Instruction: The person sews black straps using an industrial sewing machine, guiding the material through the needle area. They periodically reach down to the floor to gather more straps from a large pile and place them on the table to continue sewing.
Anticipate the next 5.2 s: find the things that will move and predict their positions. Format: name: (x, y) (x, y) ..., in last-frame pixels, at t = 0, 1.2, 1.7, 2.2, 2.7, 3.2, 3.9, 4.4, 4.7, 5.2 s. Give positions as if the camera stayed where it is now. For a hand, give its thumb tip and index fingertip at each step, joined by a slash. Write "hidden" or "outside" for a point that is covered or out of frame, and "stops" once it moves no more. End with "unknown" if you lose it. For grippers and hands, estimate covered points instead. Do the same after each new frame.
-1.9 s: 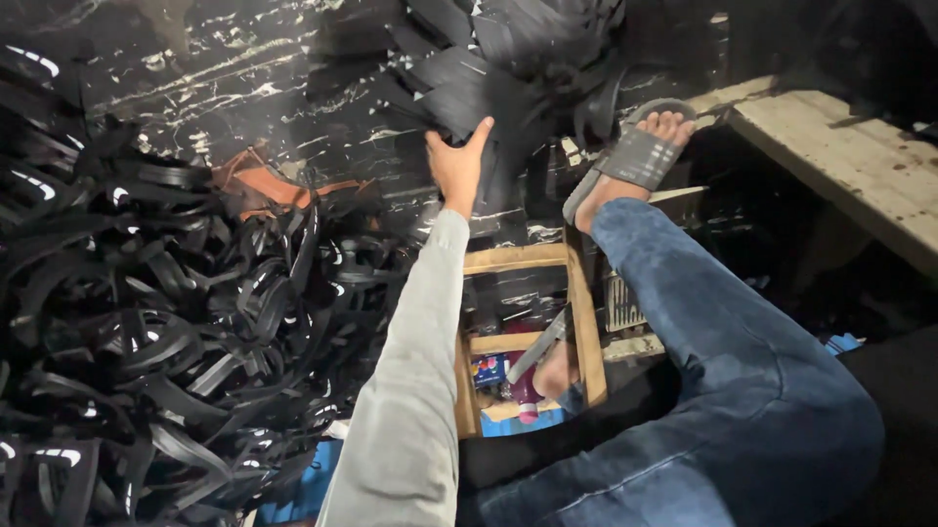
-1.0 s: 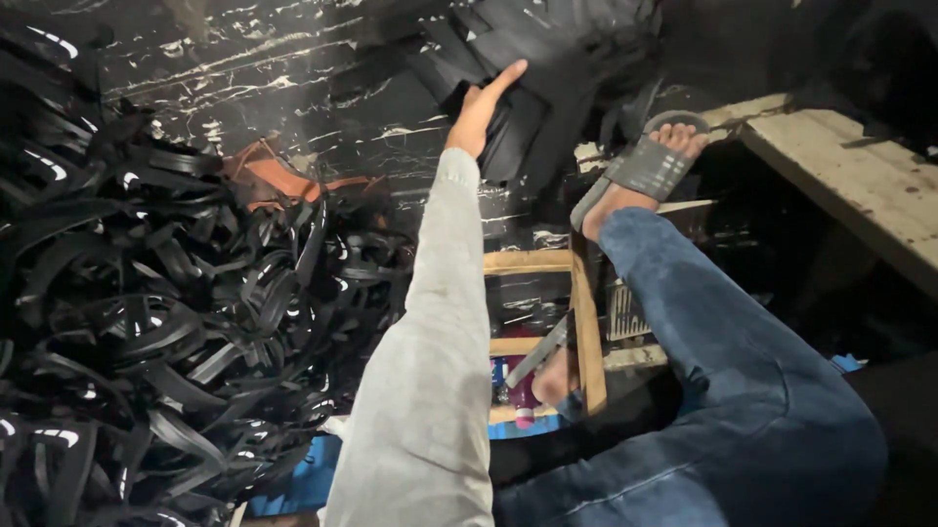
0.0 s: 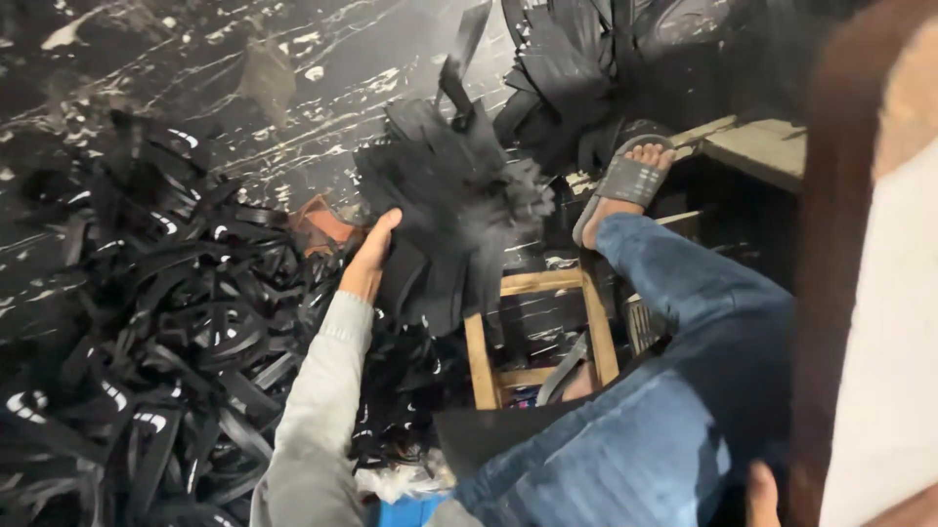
large bundle of black straps: (447, 212) outside outside outside outside outside outside outside outside outside
left hand: (394, 211)/(412, 208) outside outside outside outside unknown
right hand: (623, 239)/(666, 190) outside outside outside outside outside outside outside outside outside

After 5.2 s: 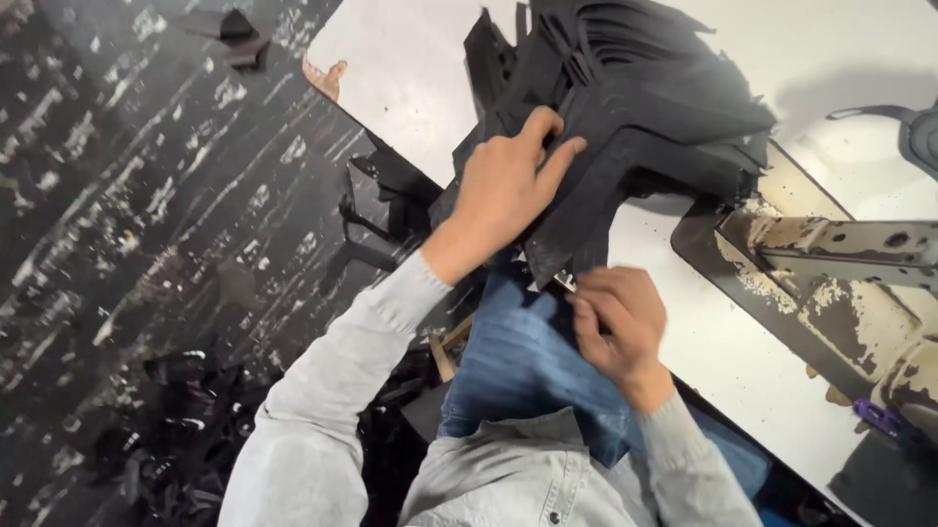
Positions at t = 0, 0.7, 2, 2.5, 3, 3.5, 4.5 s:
large bundle of black straps: (616, 124) (686, 370) stops
thick bundle of black straps: (396, 183) (396, 183) (454, 219) (443, 240) (436, 276) (449, 276) (328, 337)
left hand: (574, 143)/(552, 134) (407, 271)/(408, 272) (493, 240)/(494, 228) (476, 249)/(483, 235) (464, 282)/(464, 263) (467, 272)/(464, 264) (351, 389)/(335, 362)
right hand: (572, 296)/(573, 294) (526, 417)/(521, 409) (498, 302)/(522, 276) (497, 335)/(514, 296) (513, 333)/(526, 286) (515, 317)/(533, 279) (485, 506)/(479, 470)

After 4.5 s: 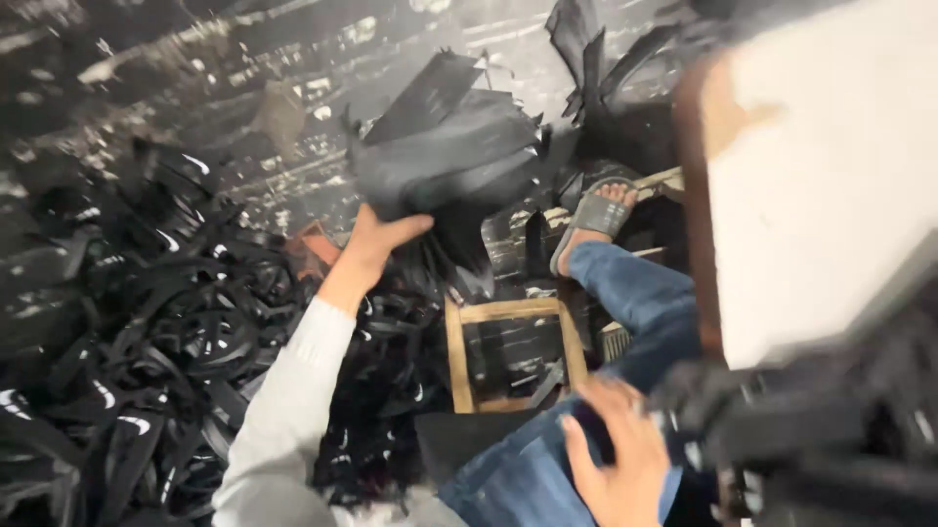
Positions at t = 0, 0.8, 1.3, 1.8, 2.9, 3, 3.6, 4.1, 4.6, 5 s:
thick bundle of black straps: (447, 161) outside outside hidden hidden hidden hidden hidden hidden hidden
small bundle of black straps: (594, 66) (594, 66) (594, 66) (594, 66) (594, 66) (594, 66) (475, 146) (461, 160) (456, 203) (450, 204)
left hand: (426, 230)/(410, 190) outside (702, 322)/(703, 299) (501, 192)/(503, 175) (524, 211)/(534, 200) (501, 213)/(516, 204) (519, 190)/(530, 176) (509, 225)/(508, 219) (473, 251)/(482, 237) (478, 224)/(489, 199)
right hand: (567, 425)/(580, 391) outside outside (561, 286)/(580, 258) (499, 247)/(522, 231) (487, 269)/(526, 252) (489, 287)/(529, 254) (493, 291)/(533, 252) (510, 289)/(541, 252) (519, 315)/(535, 254)

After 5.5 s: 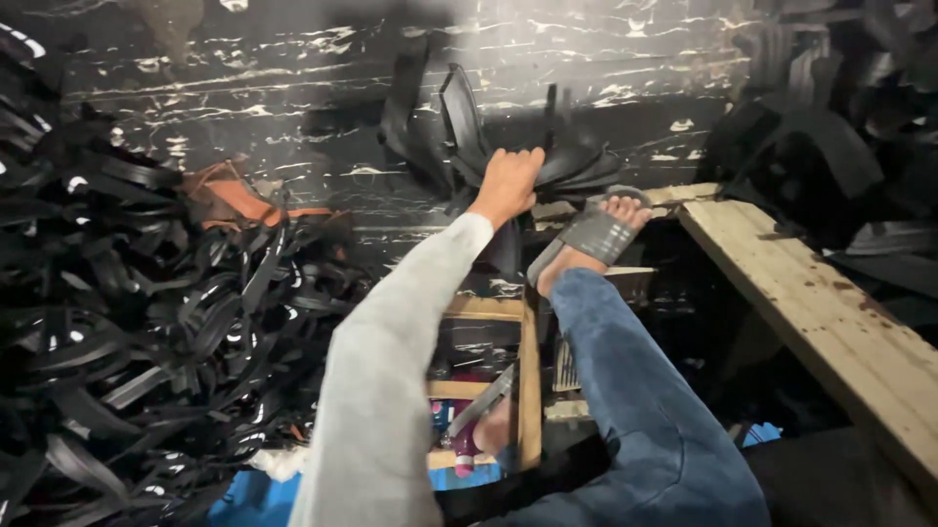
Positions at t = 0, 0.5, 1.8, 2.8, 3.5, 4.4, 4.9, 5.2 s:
small bundle of black straps: (520, 161) (413, 114) (492, 216) (488, 204) (452, 185) (656, 320) outside outside
left hand: (531, 187)/(533, 165) (427, 135)/(403, 99) (498, 237)/(509, 222) (497, 213)/(506, 193) (446, 179)/(444, 165) (516, 155)/(624, 7) unknown
right hand: (622, 231)/(639, 206) (591, 248)/(616, 191) (616, 225)/(643, 197) (558, 256)/(605, 204) (560, 244)/(615, 192) outside outside outside

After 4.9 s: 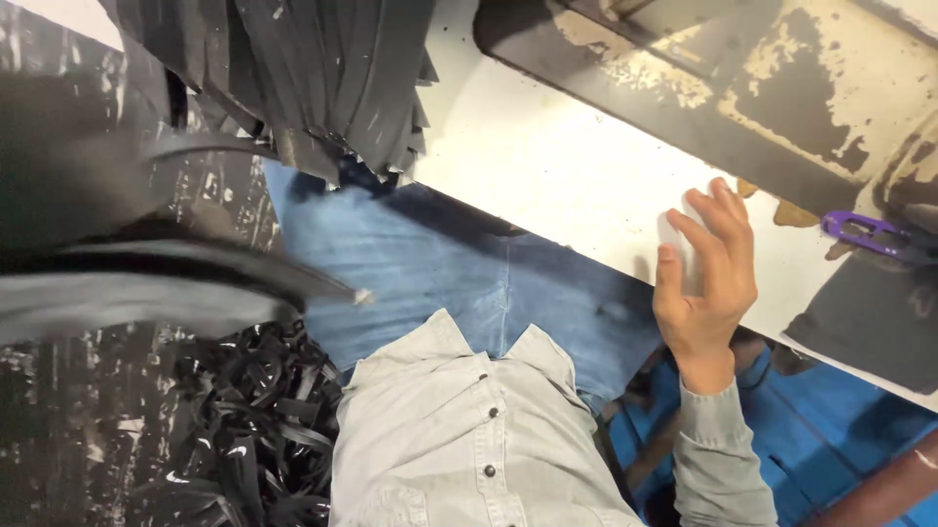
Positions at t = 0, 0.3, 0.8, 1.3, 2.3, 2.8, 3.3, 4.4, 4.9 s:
small bundle of black straps: (229, 241) (349, 253) (740, 292) (744, 300) (685, 231) (704, 301) (693, 290) (776, 466) (790, 397)
right hand: (666, 240)/(672, 214) (659, 247)/(670, 225) (682, 266)/(697, 232) (725, 402)/(748, 364) (598, 349)/(618, 317) (515, 280)/(568, 246) (557, 298)/(594, 241) (706, 473)/(705, 476) (695, 466)/(674, 408)

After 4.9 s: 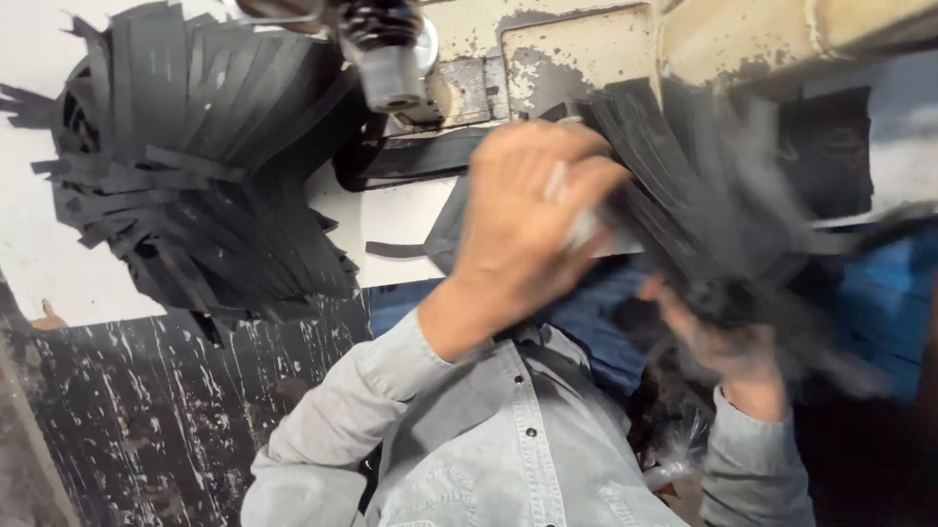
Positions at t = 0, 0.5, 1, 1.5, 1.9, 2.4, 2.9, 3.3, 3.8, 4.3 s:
thick bundle of black straps: (242, 154) (242, 154) (242, 154) (242, 154) (242, 154) (242, 154) (242, 154) (242, 131) (272, 154) (400, 234)
small bundle of black straps: (703, 234) (688, 261) (578, 246) (578, 300) (552, 244) (535, 105) (408, 139) stops
left hand: (603, 237)/(613, 203) (616, 301)/(613, 288) (528, 218)/(516, 216) (566, 356)/(582, 221) (575, 271)/(563, 211) (529, 165)/(525, 152) (416, 221)/(390, 174) (289, 202)/(210, 158) (294, 206)/(207, 157) (336, 311)/(316, 251)
right hand: (696, 339)/(673, 302) (662, 309)/(651, 254) (623, 279)/(612, 256) (626, 352)/(604, 328) (631, 259)/(634, 180) (517, 198)/(513, 119) (522, 195)/(505, 157) (349, 252)/(355, 192) (364, 231)/(366, 175) (444, 280)/(434, 232)

